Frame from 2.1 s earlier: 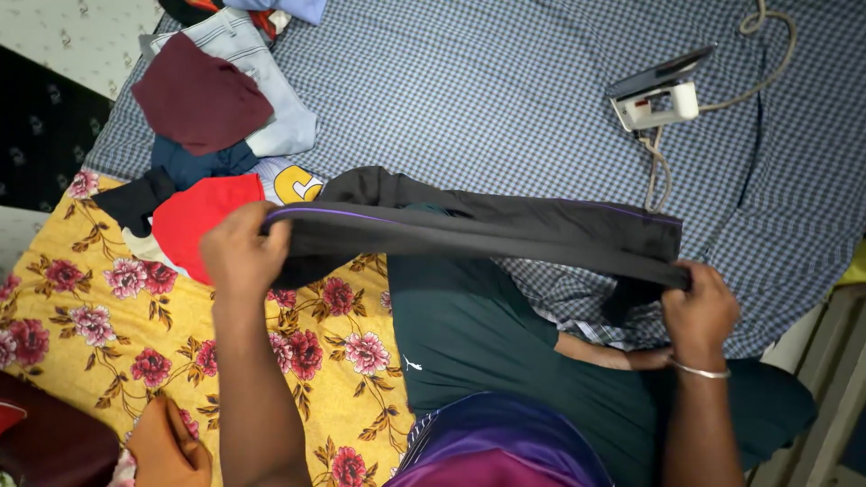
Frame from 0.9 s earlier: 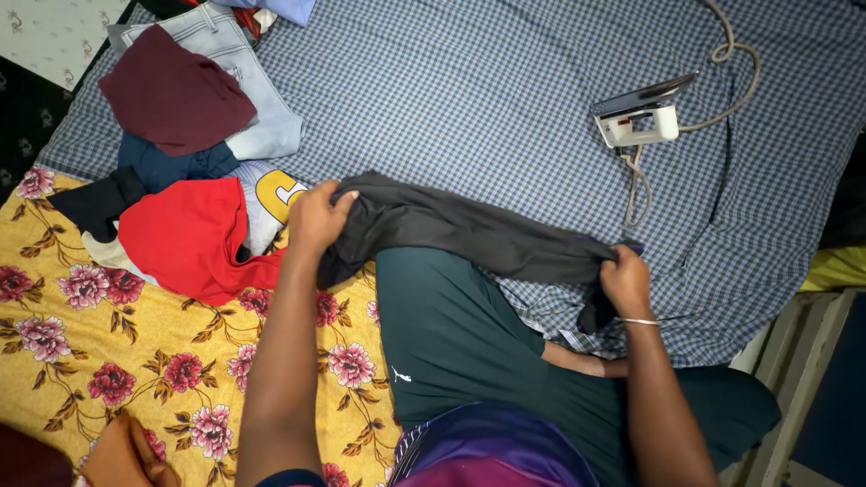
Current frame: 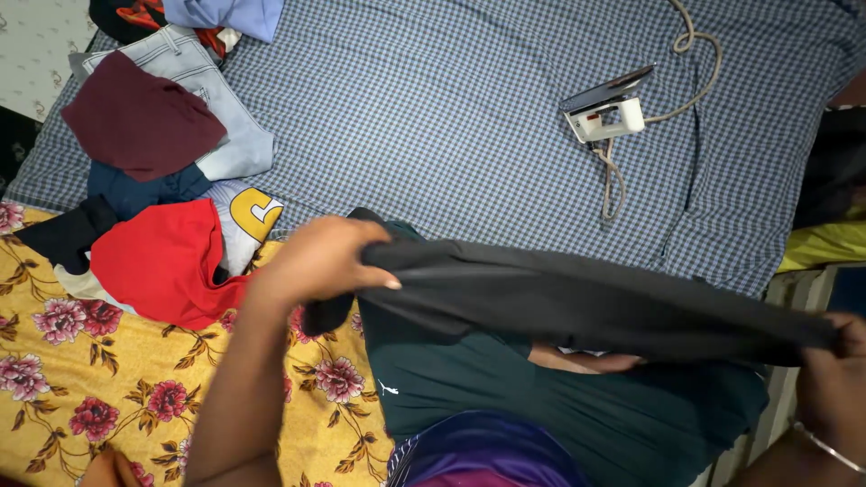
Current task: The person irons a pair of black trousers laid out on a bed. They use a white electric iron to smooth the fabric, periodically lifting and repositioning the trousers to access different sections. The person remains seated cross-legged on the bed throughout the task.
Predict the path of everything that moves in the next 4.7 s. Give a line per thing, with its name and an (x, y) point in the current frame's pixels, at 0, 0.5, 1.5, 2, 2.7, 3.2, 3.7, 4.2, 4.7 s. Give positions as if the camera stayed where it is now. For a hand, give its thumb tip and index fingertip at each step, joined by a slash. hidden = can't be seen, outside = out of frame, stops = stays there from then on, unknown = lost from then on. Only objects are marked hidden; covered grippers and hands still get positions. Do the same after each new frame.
black trousers: (562, 298) (437, 202) (423, 199) (398, 234) (432, 166) (426, 163) (453, 175) (458, 173) (446, 158)
left hand: (392, 284)/(382, 241) (282, 116)/(269, 108) (247, 180)/(244, 163) (158, 135)/(152, 123) (338, 36)/(319, 12) (388, 156)/(378, 122) (371, 182)/(366, 177) (511, 277)/(519, 248) (509, 275)/(506, 267)
right hand: (794, 340)/(800, 334) (617, 237)/(627, 237) (534, 290)/(539, 280) (569, 266)/(572, 269) (621, 225)/(621, 227) (617, 231)/(618, 230) (666, 229)/(670, 233) (592, 244)/(612, 239) (528, 307)/(539, 286)

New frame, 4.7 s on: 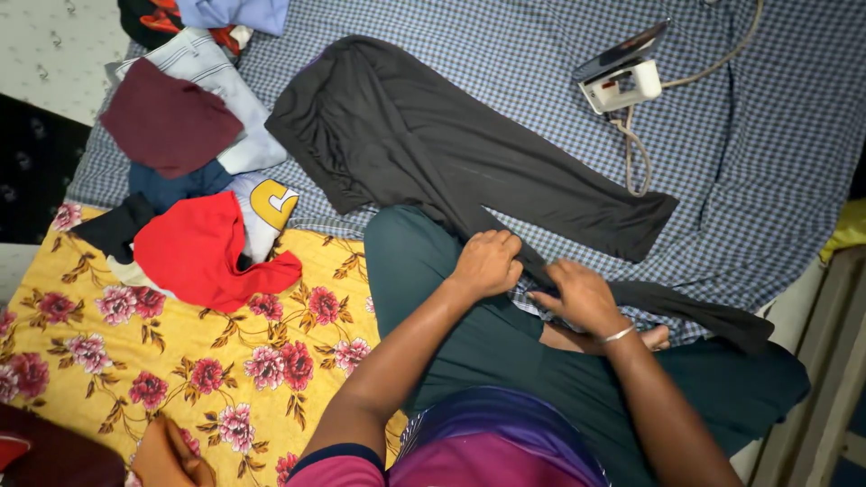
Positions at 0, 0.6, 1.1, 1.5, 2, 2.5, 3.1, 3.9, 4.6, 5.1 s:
black trousers: (440, 142) (430, 130) (423, 119) (410, 130) (405, 131) (400, 157) (453, 164) (454, 147) (433, 150) (429, 162)
left hand: (513, 261)/(510, 254) (451, 240)/(429, 222) (275, 198)/(265, 181) (262, 262)/(225, 241) (352, 199)/(337, 177) (259, 228)/(262, 223) (444, 152)/(437, 129) (486, 174)/(480, 146) (514, 245)/(517, 234) (457, 257)/(452, 245)
right hand: (536, 293)/(548, 271) (551, 261)/(549, 244) (498, 266)/(507, 236) (559, 246)/(578, 226) (584, 234)/(588, 222) (642, 244)/(643, 241) (662, 207)/(688, 202) (651, 235)/(671, 234) (665, 239)/(674, 240) (678, 256)/(694, 258)

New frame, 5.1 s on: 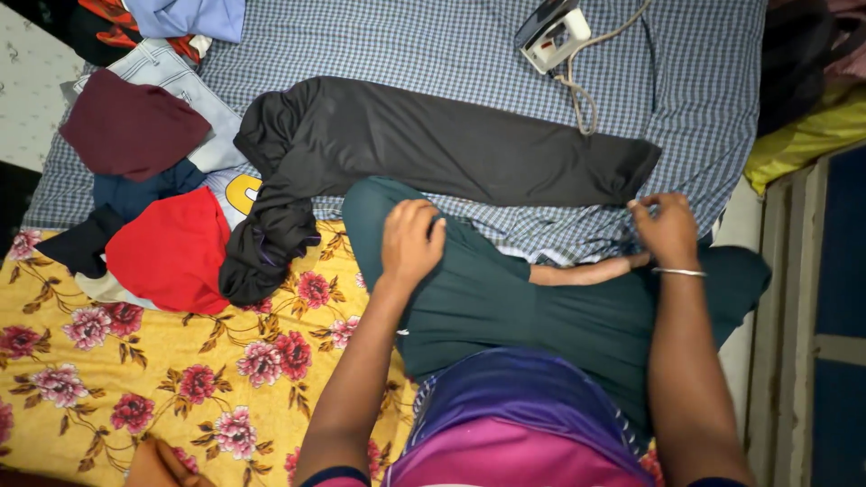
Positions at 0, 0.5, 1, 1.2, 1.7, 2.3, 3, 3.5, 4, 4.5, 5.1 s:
black trousers: (406, 139) (406, 139) (406, 139) (406, 139) (406, 139) (406, 139) (414, 166) (399, 167) (404, 160) (388, 161) (396, 156)
left hand: (443, 222)/(436, 211) (370, 286)/(356, 264) (350, 455)/(352, 420) (348, 461)/(352, 425) (370, 457)/(366, 417) (289, 241)/(284, 252) (487, 146)/(483, 124) (463, 132)/(459, 128) (406, 109)/(401, 104) (465, 177)/(447, 158) (414, 197)/(406, 185)
right hand: (633, 204)/(647, 205) (729, 226)/(748, 220) (585, 203)/(600, 183) (514, 198)/(525, 173) (411, 292)/(400, 282) (563, 173)/(571, 169) (626, 119)/(635, 121) (639, 128)/(660, 113) (580, 164)/(592, 154) (567, 176)/(598, 177) (587, 158)/(603, 160)

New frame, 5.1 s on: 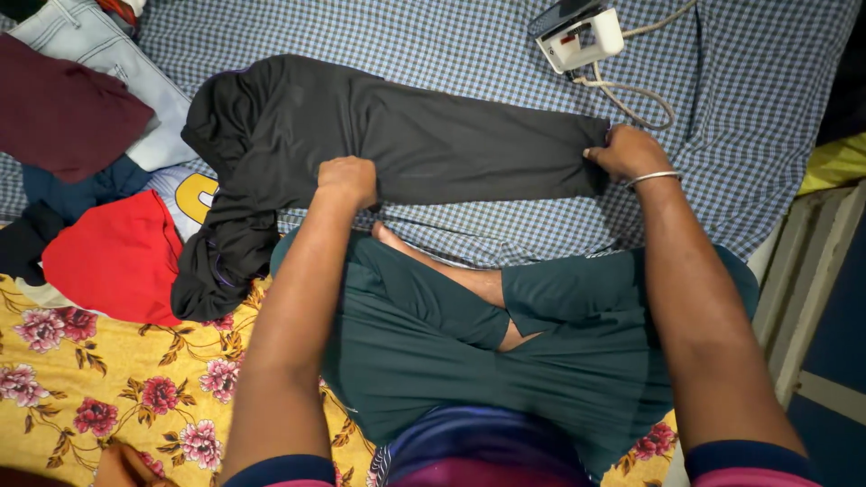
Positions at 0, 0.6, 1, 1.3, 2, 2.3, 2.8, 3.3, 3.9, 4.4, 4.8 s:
white electric iron: (578, 34) (578, 34) (578, 34) (578, 34) (752, 37) (758, 106) (599, 182) (600, 166) (606, 165) (614, 164) (608, 169)
left hand: (377, 196)/(368, 177) (427, 172)/(418, 111) (428, 177)/(417, 109) (428, 175)/(415, 111) (430, 170)/(417, 111) (431, 169)/(418, 110) (433, 171)/(418, 115) stops
right hand: (591, 154)/(610, 156) (604, 154)/(623, 139) (571, 167)/(580, 139) (599, 74)/(636, 45) (761, 64)/(793, 50) (766, 119)/(796, 115) (595, 190)/(608, 174) (591, 168)/(612, 156) (596, 160)/(619, 150) (607, 157)/(628, 145) (604, 171)/(624, 159)

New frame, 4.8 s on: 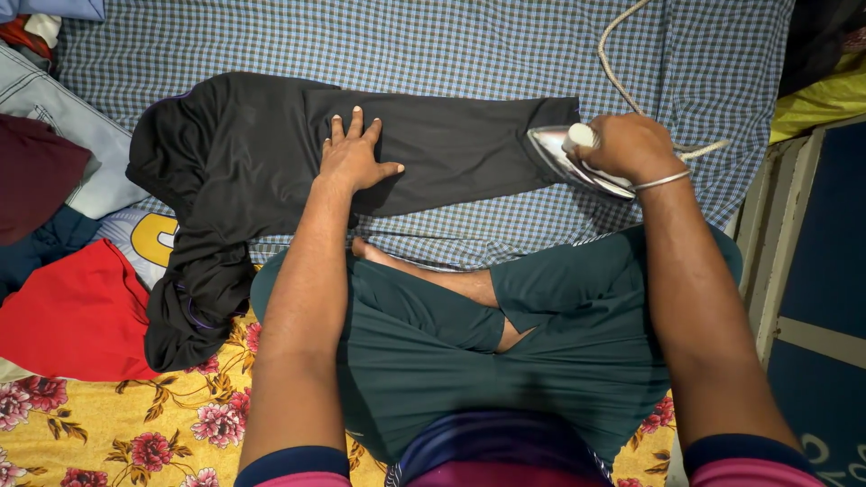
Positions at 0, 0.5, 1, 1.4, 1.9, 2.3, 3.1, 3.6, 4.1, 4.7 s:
white electric iron: (579, 153) (574, 132) (482, 164) (523, 148) (572, 134) (561, 160) (524, 168) (528, 142) (511, 175) (524, 136)
right hand: (574, 154)/(593, 139) (573, 132)/(594, 117) (472, 153)/(499, 147) (515, 122)/(542, 122) (567, 110)/(592, 101) (560, 162)/(568, 142) (531, 176)/(529, 152) (526, 141)/(545, 113) (522, 183)/(516, 154) (524, 131)/(538, 107)

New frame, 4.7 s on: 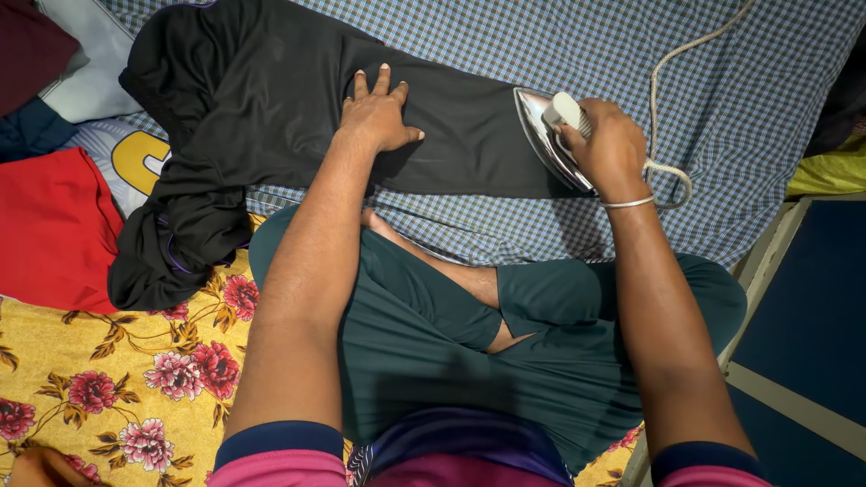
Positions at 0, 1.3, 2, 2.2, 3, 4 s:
white electric iron: (558, 135) (561, 135) (557, 144) (540, 147) (532, 132) (496, 155)
right hand: (559, 130)/(579, 108) (566, 131)/(585, 109) (564, 145)/(578, 119) (549, 151)/(554, 125) (537, 131)/(551, 108) (499, 167)/(494, 140)

